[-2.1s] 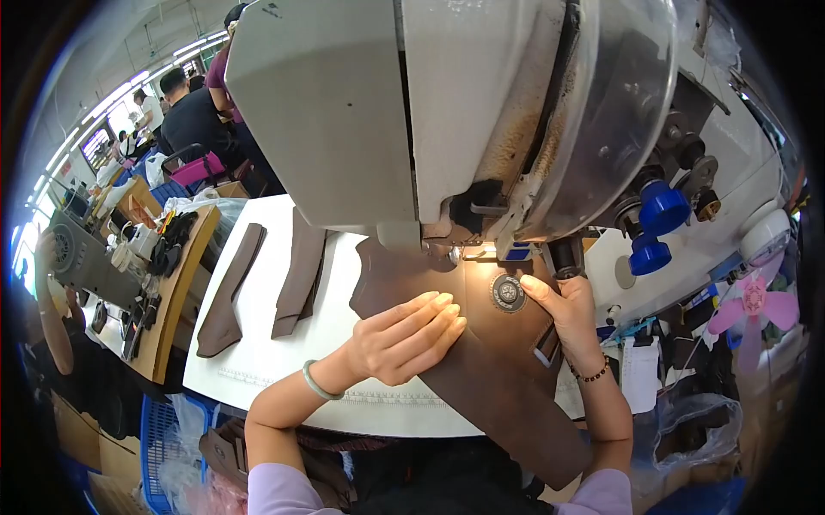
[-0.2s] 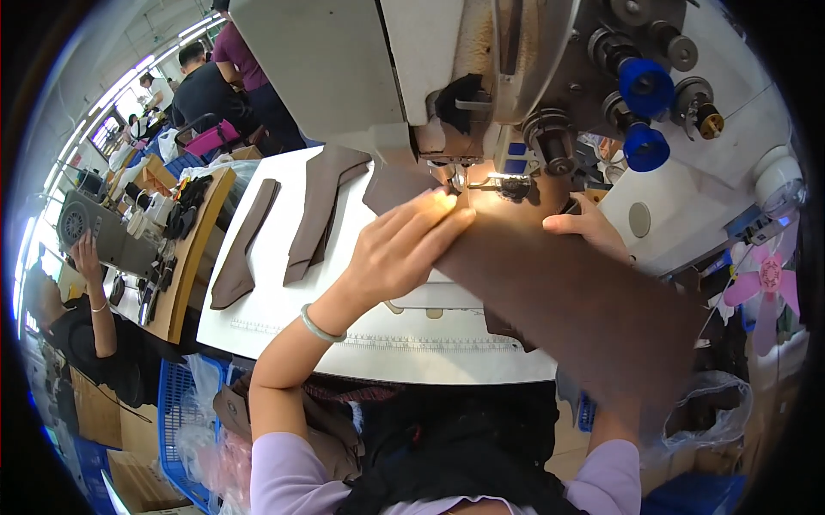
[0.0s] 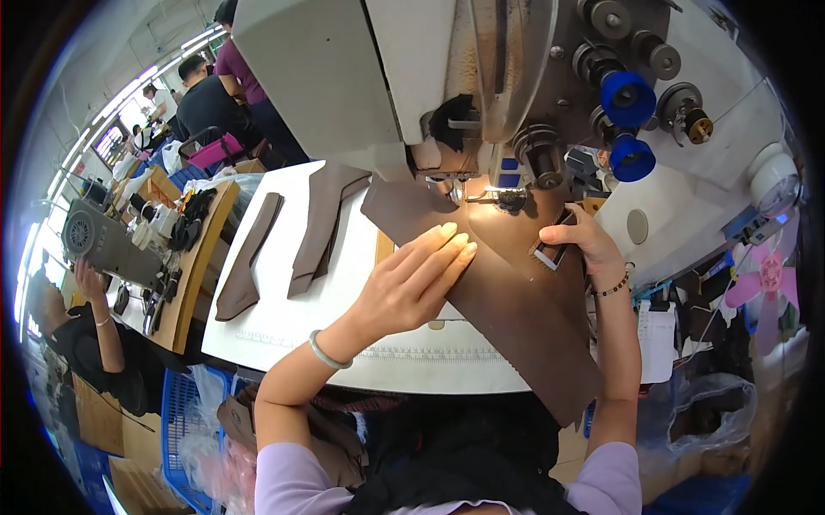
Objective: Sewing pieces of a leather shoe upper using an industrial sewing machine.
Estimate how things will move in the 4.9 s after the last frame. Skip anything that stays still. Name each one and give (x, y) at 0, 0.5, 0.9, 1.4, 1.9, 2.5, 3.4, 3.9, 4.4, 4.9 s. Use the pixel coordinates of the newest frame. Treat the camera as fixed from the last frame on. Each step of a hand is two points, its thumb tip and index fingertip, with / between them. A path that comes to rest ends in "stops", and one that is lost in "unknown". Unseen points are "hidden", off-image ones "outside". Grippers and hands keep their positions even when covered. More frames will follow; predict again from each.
brown leather shoe upper with overlay strip: (503, 277) (505, 278) (508, 278) (504, 275) (495, 273) (485, 274) stops
left hand: (440, 271)/(467, 249) (440, 279)/(467, 251) (436, 267)/(464, 234) (445, 266)/(472, 231) (448, 268)/(468, 235) (456, 269)/(468, 234) (446, 294)/(463, 273) (452, 283)/(464, 277) (453, 281)/(464, 272) (457, 282)/(466, 270)
right hand: (544, 233)/(532, 225) (545, 241)/(535, 220) (541, 236)/(544, 203) (542, 234)/(536, 208) (535, 245)/(531, 221) (528, 259)/(520, 242) (521, 304)/(499, 269) (524, 311)/(506, 276) (525, 308)/(507, 274) (532, 270)/(523, 258)

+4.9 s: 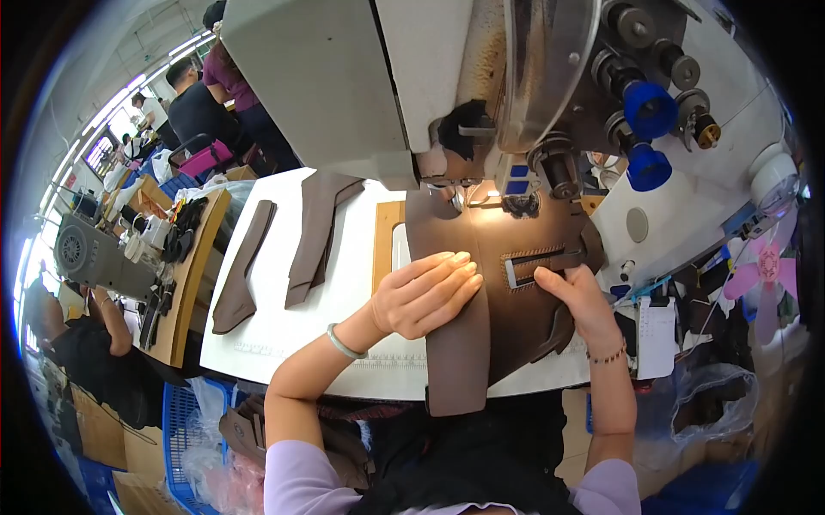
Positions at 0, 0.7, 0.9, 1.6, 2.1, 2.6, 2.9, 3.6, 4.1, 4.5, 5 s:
left hand: (463, 289)/(472, 277) (455, 284)/(466, 272) (453, 281)/(464, 269) (450, 261)/(462, 243) (445, 280)/(463, 251) (435, 284)/(465, 252) (434, 282)/(464, 247) (437, 267)/(460, 233) (441, 269)/(453, 245) (436, 288)/(459, 263) (435, 291)/(457, 267)
right hand: (537, 274)/(527, 262) (534, 278)/(525, 274) (533, 278)/(523, 275) (532, 251)/(524, 247) (516, 267)/(514, 234) (519, 262)/(516, 232) (519, 261)/(514, 230) (519, 231)/(521, 203) (541, 327)/(508, 301) (497, 343)/(498, 314) (495, 349)/(496, 321)

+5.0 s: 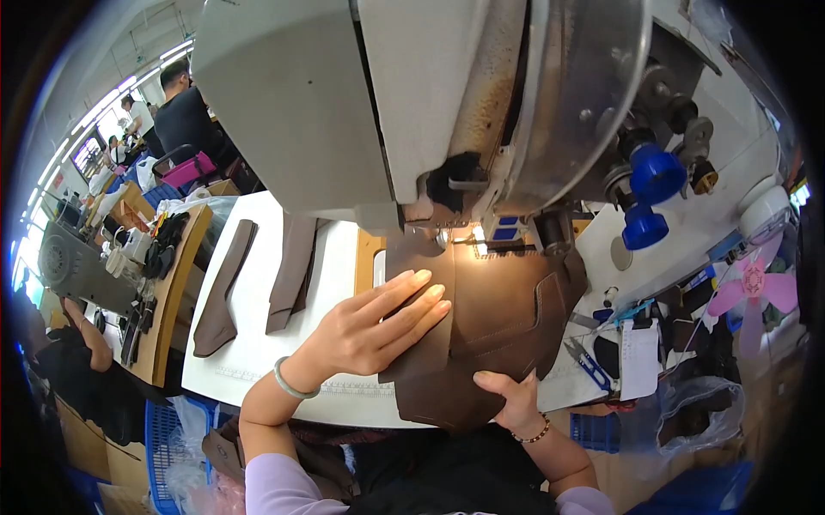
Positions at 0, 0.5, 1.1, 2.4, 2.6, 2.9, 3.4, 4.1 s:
brown leather shoe upper with overlay strip: (477, 315) (476, 307) (476, 302) (471, 299) (470, 299) (467, 298) (471, 296) (463, 299)
left hand: (415, 324)/(437, 300) (411, 311)/(438, 280) (415, 302)/(437, 270) (408, 309)/(438, 281) (410, 304)/(437, 273) (414, 303)/(437, 272) (389, 301)/(429, 273) (405, 290)/(428, 279)
right hand: (476, 378)/(477, 350) (481, 357)/(482, 326) (488, 342)/(483, 303) (483, 325)/(481, 309) (486, 316)/(481, 303) (486, 312)/(482, 300) (489, 308)/(483, 291) (491, 305)/(480, 292)

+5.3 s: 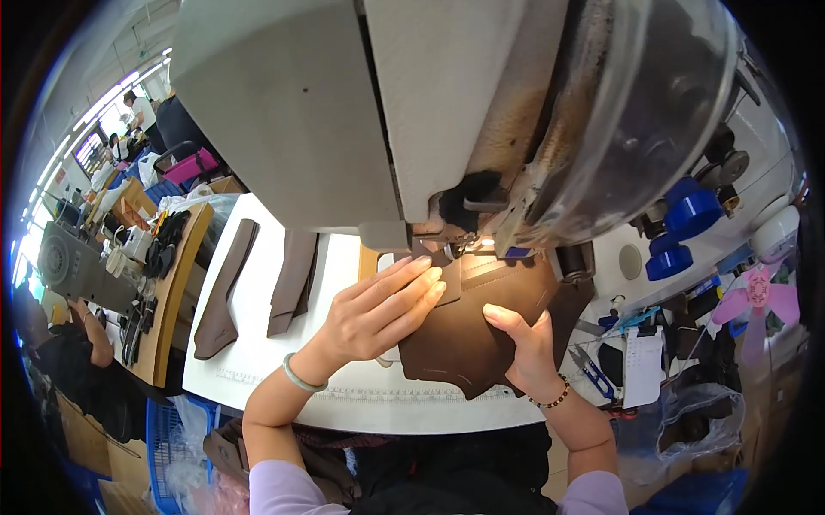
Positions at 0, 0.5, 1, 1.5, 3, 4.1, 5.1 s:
brown leather shoe upper with overlay strip: (474, 309) (470, 310) (467, 307) (460, 313) (460, 313) (456, 309) (455, 305)
left hand: (420, 304)/(431, 291) (417, 302)/(431, 285) (430, 307)/(436, 280) (410, 299)/(435, 278) (426, 306)/(441, 285) (423, 308)/(443, 283) (424, 306)/(434, 273)
right hand: (489, 311)/(485, 299) (548, 232)/(551, 261) (542, 224)/(543, 259) (485, 331)/(471, 317) (487, 343)/(474, 320) (486, 324)/(469, 305) (485, 322)/(469, 299)

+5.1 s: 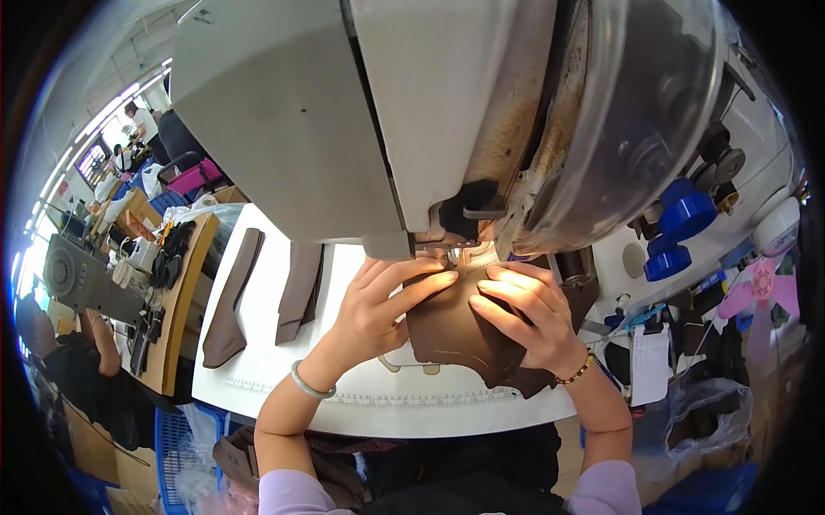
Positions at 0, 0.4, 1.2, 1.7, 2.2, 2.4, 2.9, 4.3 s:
left hand: (431, 311)/(440, 278) (417, 309)/(450, 275) (414, 307)/(447, 276) (423, 302)/(445, 271) (435, 306)/(449, 271) (427, 300)/(446, 266) stops
right hand: (492, 325)/(475, 303) (489, 330)/(474, 305) (487, 327)/(476, 313) (483, 324)/(474, 311) (486, 322)/(475, 309) (485, 320)/(472, 303) (484, 319)/(472, 304) (786, 313)/(789, 308)

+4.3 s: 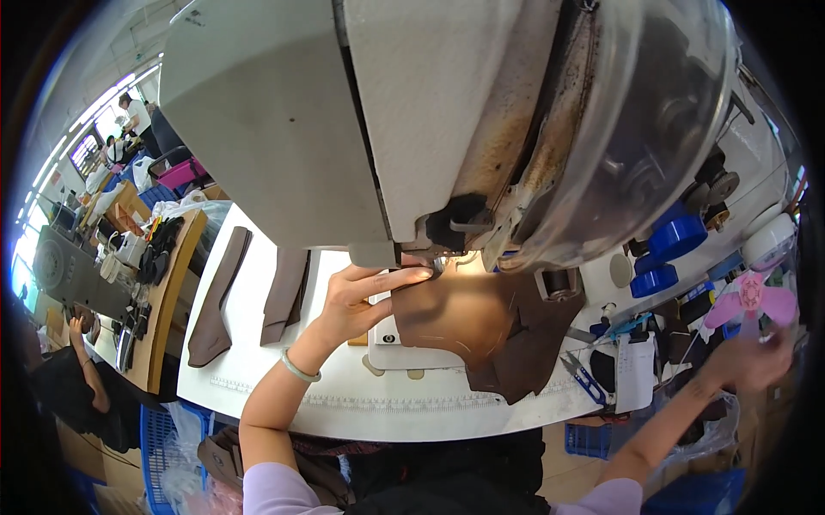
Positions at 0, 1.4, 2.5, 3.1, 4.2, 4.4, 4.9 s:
brown leather shoe upper with overlay strip: (454, 306) (456, 302) (442, 286) (447, 287) (448, 286) (453, 286) (444, 287)
left hand: (409, 300)/(424, 273) (398, 302)/(420, 268) (419, 314)/(440, 283) (420, 314)/(439, 284) stops
right hand: (776, 325)/(779, 319) (794, 215)/(785, 204) (787, 210)/(779, 199) (789, 223)/(778, 215) (791, 232)/(787, 229) (716, 282)/(709, 278) (528, 247)/(537, 261)

